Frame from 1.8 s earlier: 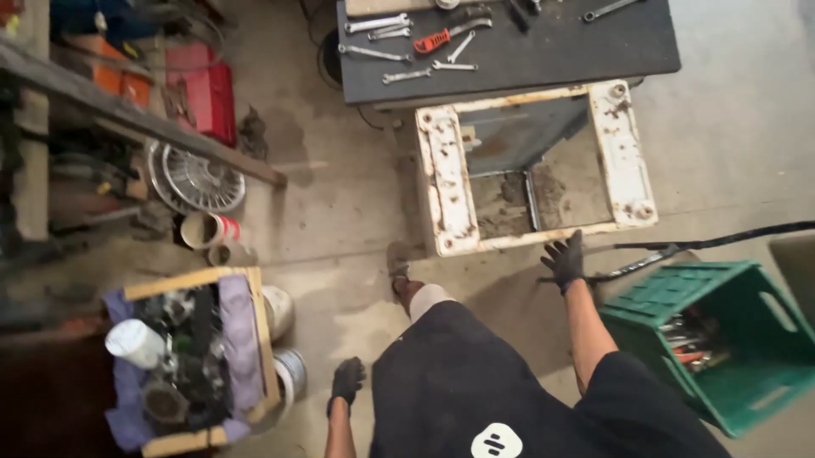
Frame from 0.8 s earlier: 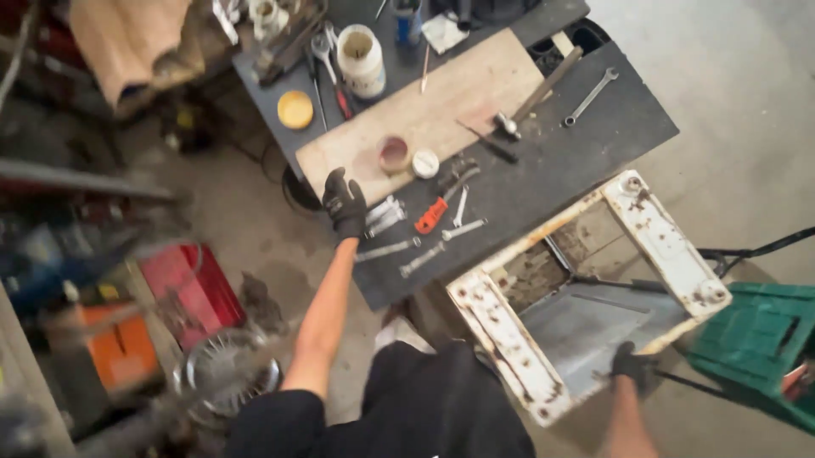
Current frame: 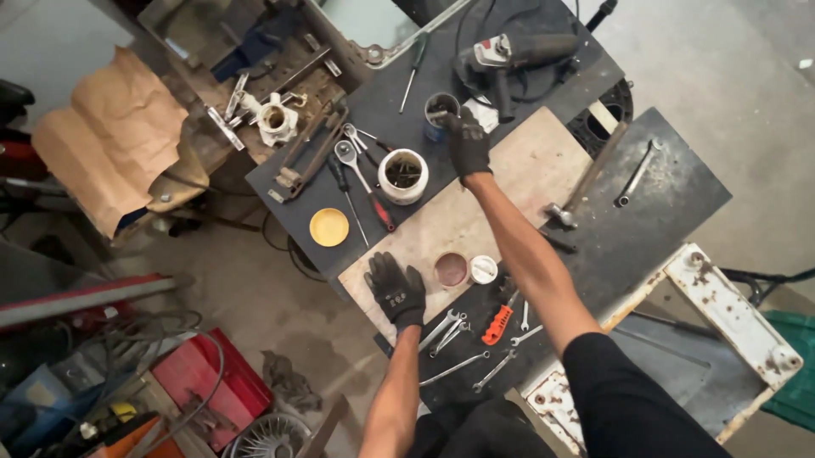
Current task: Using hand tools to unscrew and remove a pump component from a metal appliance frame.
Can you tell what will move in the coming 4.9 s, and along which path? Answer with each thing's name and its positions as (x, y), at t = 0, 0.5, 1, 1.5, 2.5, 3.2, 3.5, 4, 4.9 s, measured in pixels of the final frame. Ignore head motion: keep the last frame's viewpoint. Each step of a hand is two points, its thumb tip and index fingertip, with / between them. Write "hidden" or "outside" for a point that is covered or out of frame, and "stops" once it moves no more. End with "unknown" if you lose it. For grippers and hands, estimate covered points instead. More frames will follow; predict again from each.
blue tin can: (441, 117) (537, 245) (550, 399) (538, 380) (552, 323) (528, 317) (523, 304) (512, 292) (484, 302)
small metal socket: hidden hidden hidden hidden hidden hidden hidden (514, 380) (580, 426)
left hand: (408, 267)/(383, 251) (403, 267)/(377, 252) (569, 393)/(560, 350) (566, 381)/(543, 366) (504, 324)/(513, 315) (501, 323)/(513, 317) (511, 333)/(514, 318) (485, 313)/(497, 305) (474, 331)/(502, 312)
right hand: (450, 127)/(442, 120) (560, 235)/(553, 228) (583, 367)/(557, 366) (561, 369)/(533, 365) (605, 332)/(587, 309) (555, 386)/(588, 340) (512, 388)/(524, 377) (497, 397)/(516, 394) (585, 433)/(585, 424)

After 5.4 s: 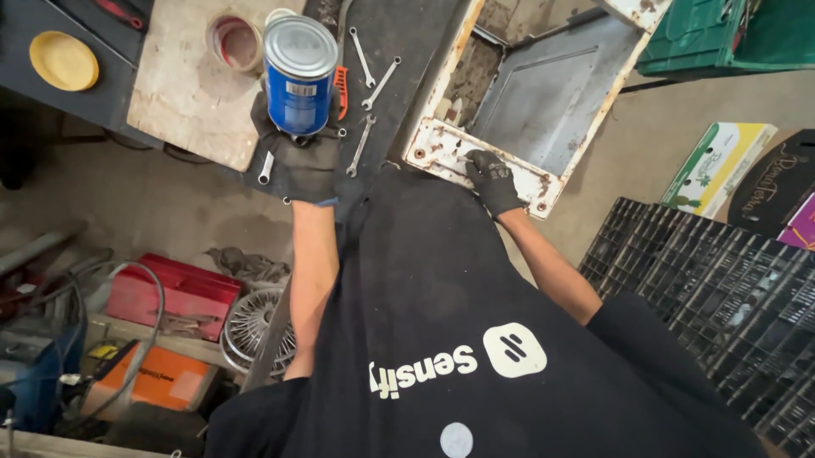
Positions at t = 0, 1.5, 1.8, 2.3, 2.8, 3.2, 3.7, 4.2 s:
blue tin can: (299, 76) outside outside outside outside stops
small metal socket: (463, 159) hidden hidden hidden hidden hidden hidden (473, 143)
left hand: (263, 96)/(284, 68) outside outside outside outside outside outside outside
right hand: (467, 165)/(466, 157) (460, 163)/(464, 160) (460, 162)/(463, 161) (464, 161)/(466, 168) (466, 162)/(469, 165) (464, 165)/(465, 162) (458, 159)/(460, 156) (455, 137)/(465, 140)

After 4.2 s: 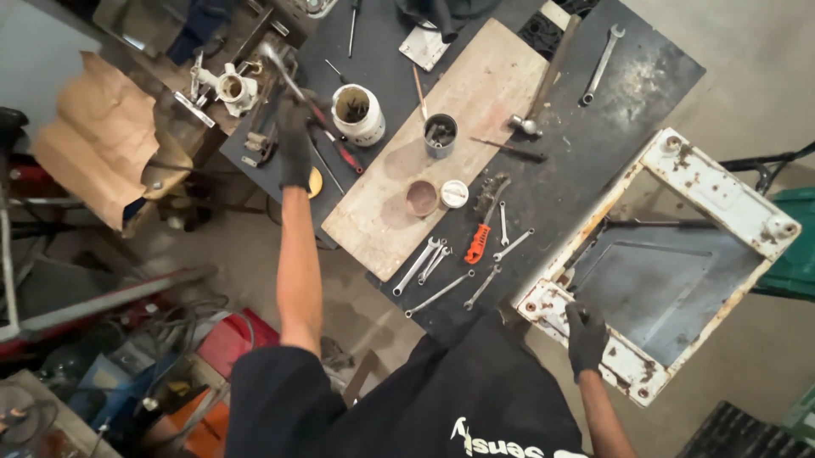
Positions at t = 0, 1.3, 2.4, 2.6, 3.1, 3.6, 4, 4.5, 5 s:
ratchet wrench with dark handle: (288, 79) (645, 444) (559, 334) (570, 329) (599, 336) (591, 343) (579, 342) (570, 343) (572, 324)
small metal socket: (583, 314) (671, 428) hidden hidden hidden hidden hidden hidden hidden
left hand: (314, 103)/(316, 108) (663, 428)/(686, 402) (571, 333)/(568, 309) (572, 342)/(570, 319) (588, 334)/(583, 324) (579, 325)/(577, 313) (570, 321)/(570, 315) (558, 317)/(563, 317) (545, 325)/(558, 302)
right hand: (568, 305)/(575, 309) (681, 433)/(684, 420) (583, 378)/(586, 336) (570, 346)/(577, 332) (618, 365)/(607, 343) (584, 336)/(585, 327) (579, 337)/(582, 324) (569, 348)/(575, 328) (579, 341)/(572, 324)

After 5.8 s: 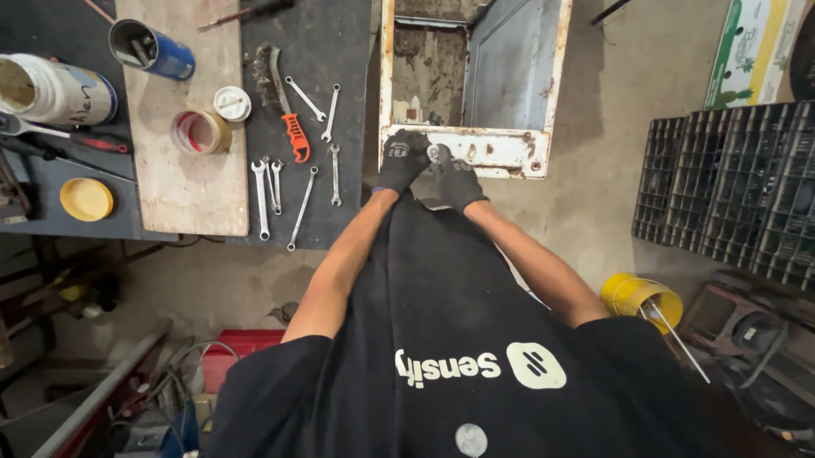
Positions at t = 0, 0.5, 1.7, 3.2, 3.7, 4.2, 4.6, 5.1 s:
ratchet wrench with dark handle: (443, 165) (446, 146) (447, 147) (440, 147) (440, 145) (449, 153) stops
left hand: (435, 154)/(427, 148) (438, 155)/(429, 145) (434, 154)/(427, 142) (382, 140)/(381, 120) (437, 152)/(431, 145) (437, 156)/(432, 144) (442, 149)/(434, 146) (437, 147)/(440, 138)
right hand: (435, 165)/(444, 146) (448, 144)/(449, 138) (444, 152)/(447, 149) (430, 157)/(441, 149) (442, 152)/(446, 147) (447, 164)/(450, 150) (436, 156)/(449, 144) (444, 156)/(444, 150)

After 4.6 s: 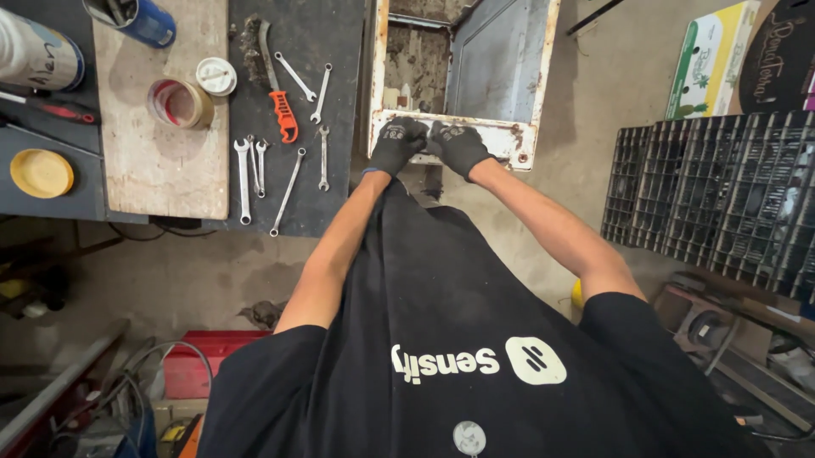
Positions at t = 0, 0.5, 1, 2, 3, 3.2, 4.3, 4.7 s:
ratchet wrench with dark handle: (439, 136) (435, 139) (430, 147) (434, 154) (441, 138) (429, 154) (449, 142) (433, 165)
left hand: (429, 139)/(421, 137) (424, 138)/(428, 129) (421, 145)/(421, 138) (428, 141)/(423, 133) (425, 143)/(416, 139) (421, 146)/(414, 140) (358, 147)/(351, 139) (204, 216)/(190, 226)
right hand: (425, 144)/(437, 134) (433, 145)/(432, 139) (419, 149)/(433, 144) (428, 145)/(430, 138) (435, 145)/(436, 133) (419, 154)/(423, 158) (431, 141)/(433, 129) (413, 139)/(419, 133)

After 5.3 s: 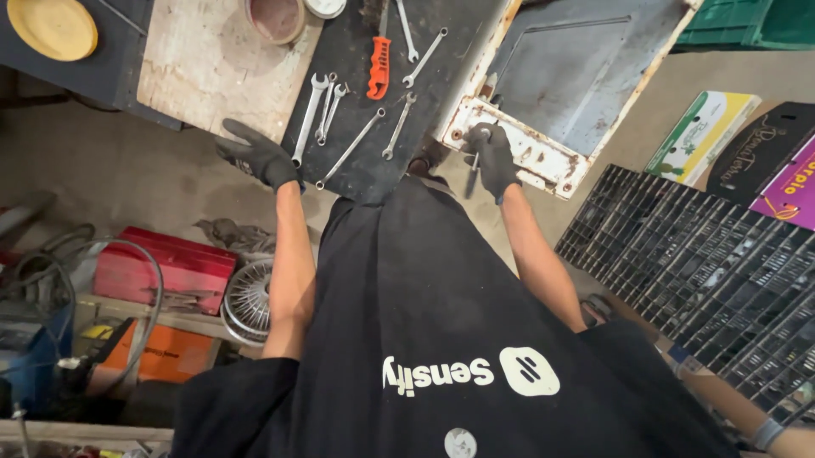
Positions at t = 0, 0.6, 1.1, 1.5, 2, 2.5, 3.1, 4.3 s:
ratchet wrench with dark handle: (476, 163) (477, 165) (476, 143) (475, 155) (479, 157) (480, 142) (476, 137) (482, 134)
large silver combination wrench: (308, 120) (308, 120) (308, 120) (308, 120) (308, 120) (308, 120) (295, 110) (293, 109)
left hand: (245, 129)/(215, 133) (251, 136)/(223, 124) (225, 118)/(216, 130) (226, 121)/(218, 134) (225, 123)/(217, 138) (227, 119)/(218, 134) (229, 122)/(217, 138) (233, 124)/(228, 134)
right hand: (469, 129)/(470, 130) (486, 114)/(478, 123) (474, 117)/(470, 124) (470, 115)/(480, 118) (468, 119)/(468, 125) (461, 135)/(469, 138) (463, 145)/(471, 134) (465, 132)/(480, 139)

